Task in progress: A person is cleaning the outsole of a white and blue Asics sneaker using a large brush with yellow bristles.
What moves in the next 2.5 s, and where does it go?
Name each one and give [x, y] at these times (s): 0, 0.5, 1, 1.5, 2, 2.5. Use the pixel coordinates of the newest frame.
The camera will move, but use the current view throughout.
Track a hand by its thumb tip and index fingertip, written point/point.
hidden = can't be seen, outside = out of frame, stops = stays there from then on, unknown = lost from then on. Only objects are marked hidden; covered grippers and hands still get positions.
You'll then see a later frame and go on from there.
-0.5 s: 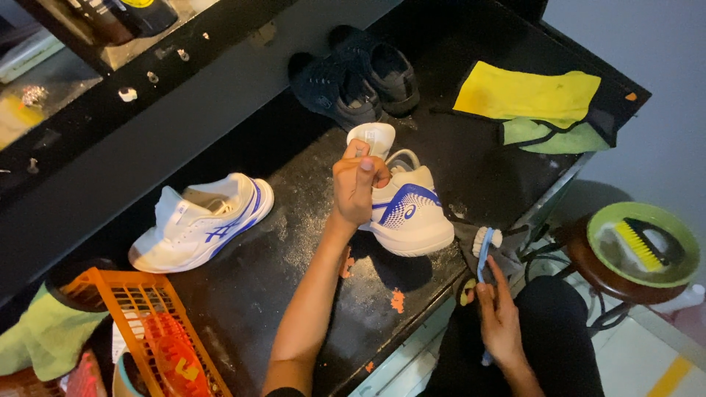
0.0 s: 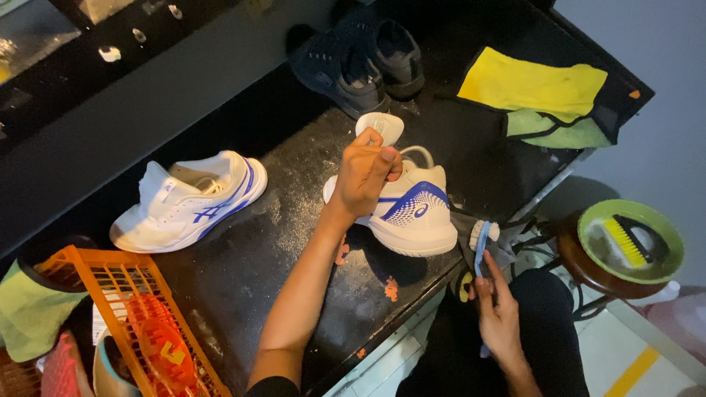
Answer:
white and blue Asics sneaker: [402, 210] [399, 213] [392, 216] [379, 215] [371, 216] [366, 210]
blue-handled brush with white bristles: [481, 249] [480, 251] [506, 253] [550, 248] [459, 169] [448, 224]
dark gray insole: [466, 237] [466, 237] [478, 256] [497, 267] [445, 200] [434, 246]
left hand: [390, 150]/[391, 183] [411, 169]/[425, 173] [425, 176]/[422, 188] [418, 171]/[397, 194] [429, 166]/[411, 192] [406, 152]/[392, 179]
right hand: [482, 282]/[488, 255] [480, 283]/[488, 255] [476, 286]/[512, 254] [515, 269]/[531, 263] [445, 215]/[453, 198] [448, 263]/[452, 245]

